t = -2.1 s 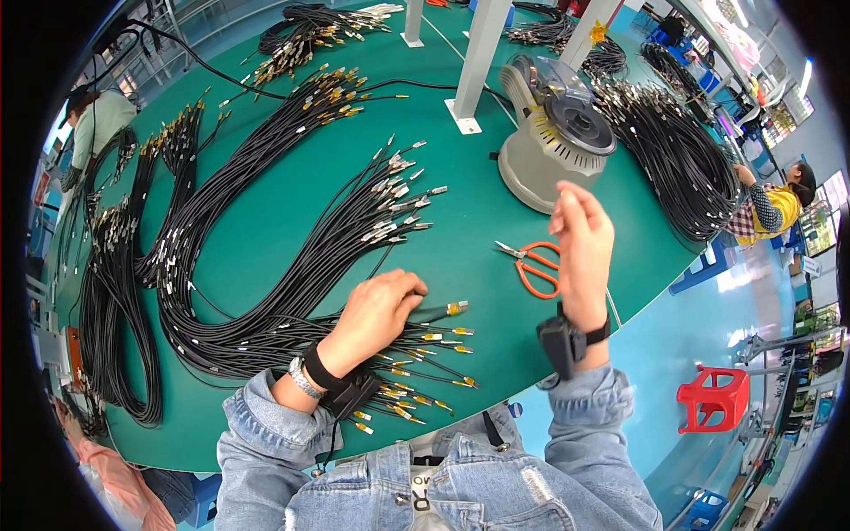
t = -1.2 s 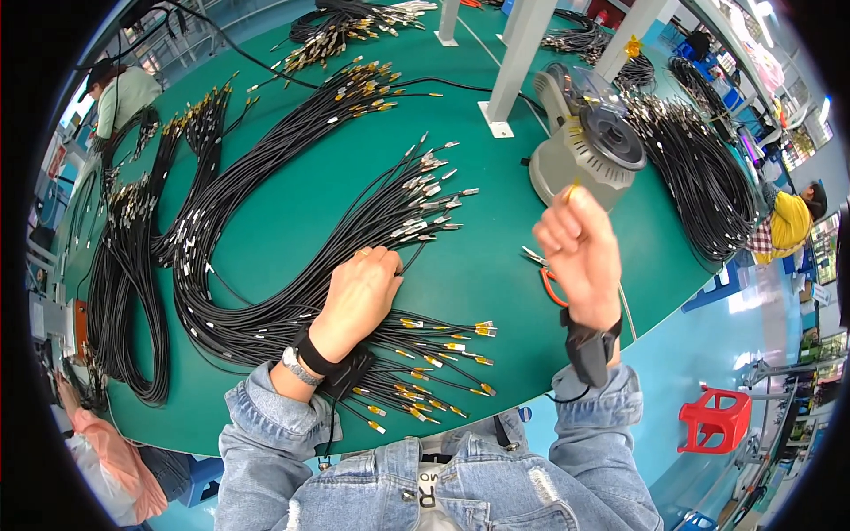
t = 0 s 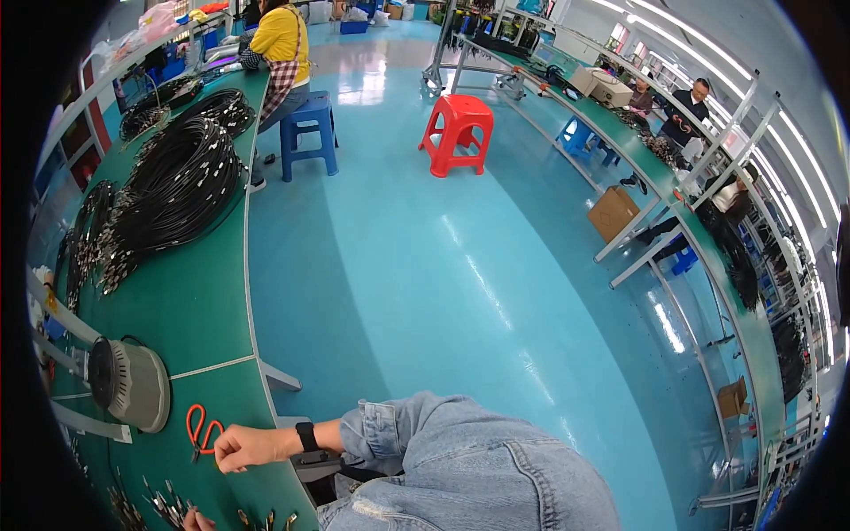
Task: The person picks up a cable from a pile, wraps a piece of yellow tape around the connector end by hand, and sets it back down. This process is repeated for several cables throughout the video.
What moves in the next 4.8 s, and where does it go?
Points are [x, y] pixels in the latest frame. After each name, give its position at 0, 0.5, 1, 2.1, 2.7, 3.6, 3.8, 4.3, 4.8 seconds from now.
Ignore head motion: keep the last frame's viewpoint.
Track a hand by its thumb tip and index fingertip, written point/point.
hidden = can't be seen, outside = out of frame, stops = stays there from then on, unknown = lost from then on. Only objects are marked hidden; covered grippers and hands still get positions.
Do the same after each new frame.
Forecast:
black cable with metal connector: hidden hidden hidden hidden [206, 524] [235, 519] stops
piece of yellow tape: hidden hidden hidden hidden [219, 452] [239, 520] stops
left hand: [198, 516]/[194, 508] outside outside outside outside [247, 529]/[233, 530] stops
right hand: [224, 470]/[231, 473] [222, 467]/[231, 470] [221, 467]/[228, 470] [224, 467]/[230, 470] [224, 454]/[228, 460] [245, 524]/[249, 524] stops

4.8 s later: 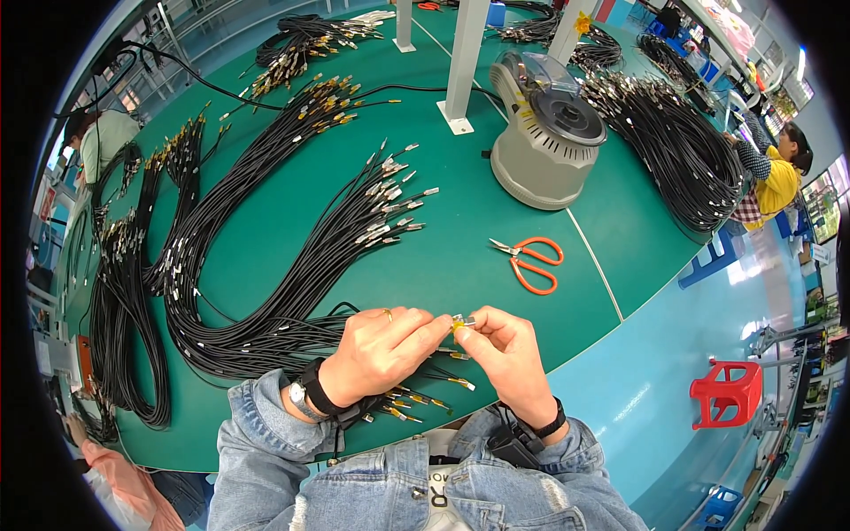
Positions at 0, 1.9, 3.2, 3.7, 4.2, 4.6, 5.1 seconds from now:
left hand: [429, 334]/[440, 323] [447, 336]/[447, 330] [441, 323]/[435, 332] [442, 325]/[436, 331] [444, 325]/[439, 332] [444, 325]/[437, 334] [441, 327]/[444, 345]

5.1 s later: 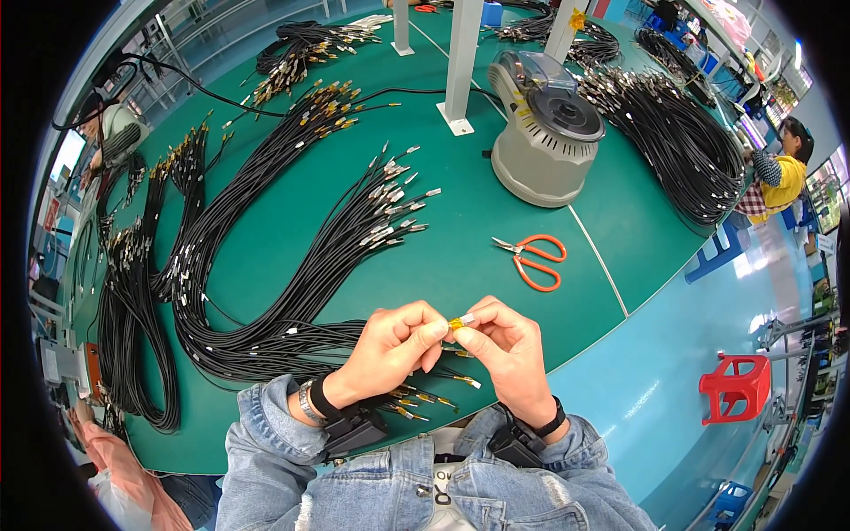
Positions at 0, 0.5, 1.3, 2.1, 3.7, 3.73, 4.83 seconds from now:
black cable with metal connector: [452, 325] [450, 326] [468, 315] [465, 298] stops
piece of yellow tape: [456, 324] [454, 324] [490, 304] stops
piece of yellow tape: hidden hidden hidden hidden [519, 104] [520, 104] [554, 110]
left hand: [441, 325]/[445, 342] [440, 325]/[443, 355] [434, 333]/[434, 308] [333, 401]/[316, 348] [395, 321]/[396, 302] [395, 321]/[395, 302] [392, 300]/[382, 295]
right hand: [459, 334]/[461, 329] [459, 333]/[460, 328] [515, 301]/[511, 288] [440, 387]/[422, 331] [526, 114]/[520, 118] [527, 112]/[521, 116] [557, 129]/[553, 118]

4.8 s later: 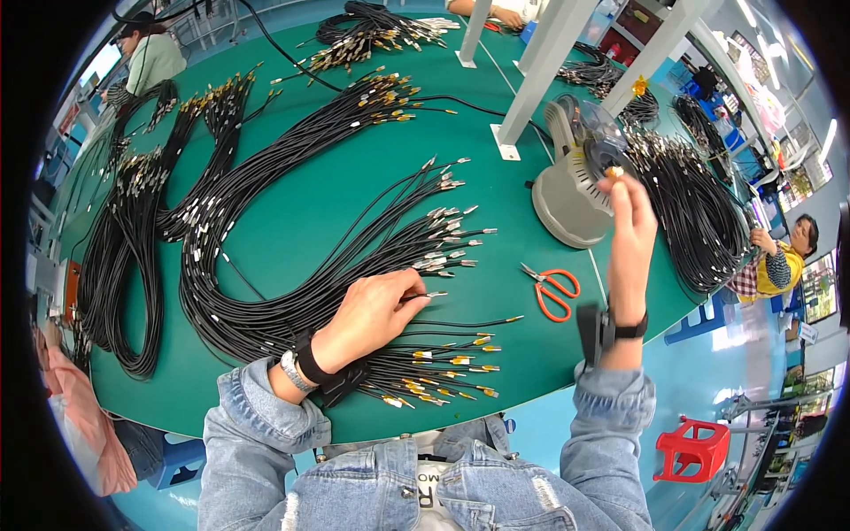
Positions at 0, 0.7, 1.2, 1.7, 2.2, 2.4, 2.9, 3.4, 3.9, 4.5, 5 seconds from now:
black cable with metal connector: [430, 295] [434, 304] [437, 308] [437, 309] [438, 312] [438, 313] [442, 312] [445, 312] [447, 312] [440, 312] [436, 303]
piece of yellow tape: [614, 173] [441, 313] [440, 309] [440, 309] [440, 312] [440, 313] [442, 313] [441, 315] stops
left hand: [424, 302]/[415, 296] [420, 309]/[423, 294] [418, 316]/[426, 293] [418, 316]/[427, 290] [419, 319]/[430, 293] [420, 321]/[429, 295] [412, 323]/[431, 295] [415, 322]/[433, 299] [413, 328]/[437, 308] [418, 319]/[429, 306] [419, 313]/[427, 300]
right hand: [613, 190]/[609, 178] [440, 323]/[439, 330] [442, 319]/[441, 328] [439, 323]/[439, 326] [442, 320]/[443, 326] [441, 320]/[449, 328] [441, 320]/[452, 329] [442, 320]/[451, 329] [442, 324]/[445, 329] [440, 328]/[437, 322] [441, 320]/[431, 317]

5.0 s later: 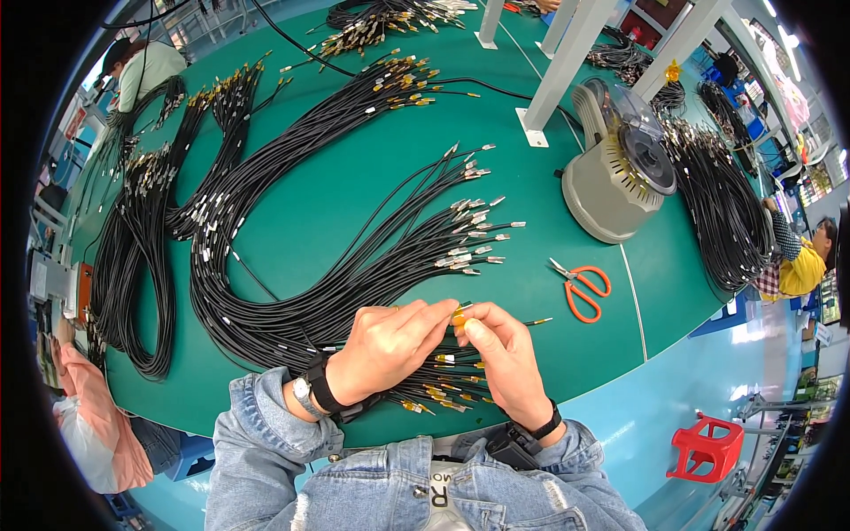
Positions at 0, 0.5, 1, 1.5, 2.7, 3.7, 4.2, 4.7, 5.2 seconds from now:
black cable with metal connector: [460, 307] [458, 312] [454, 311] [453, 315] [460, 328] [460, 328] hidden hidden hidden
piece of yellow tape: hidden hidden hidden hidden hidden [493, 296] [449, 295] stops
left hand: [441, 319]/[450, 306] [443, 320]/[445, 309] [441, 317]/[438, 318] [440, 319]/[438, 331] [427, 329]/[437, 304] [428, 291]/[420, 284] [432, 300]/[423, 297] stops
right hand: [465, 327]/[454, 322] [463, 327]/[458, 328] [458, 321]/[454, 322] [455, 324]/[454, 320] [680, 204]/[670, 206] [499, 305]/[496, 307] [450, 307]/[449, 305] stops

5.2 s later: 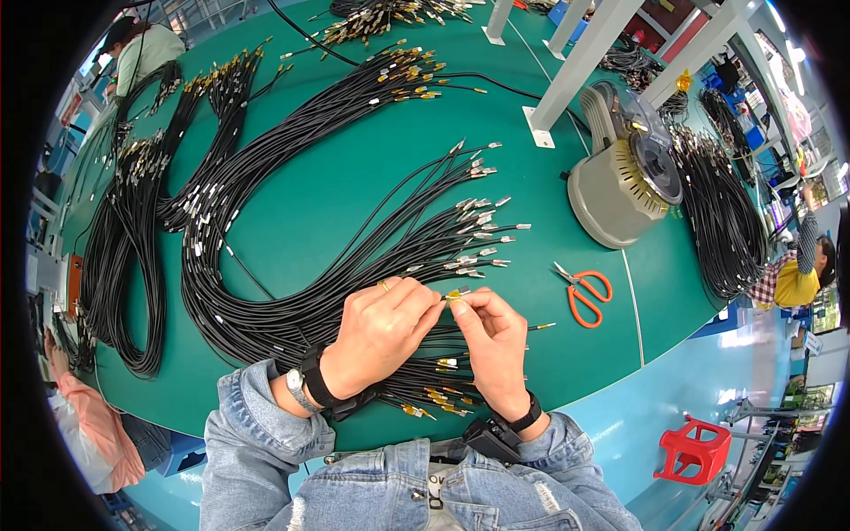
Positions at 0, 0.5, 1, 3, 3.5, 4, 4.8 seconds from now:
left hand: [434, 306]/[426, 305] [434, 307]/[430, 307] [431, 315]/[447, 298] [438, 302]/[438, 303] [439, 301]/[432, 307] [436, 300]/[429, 312] [439, 309]/[434, 321]

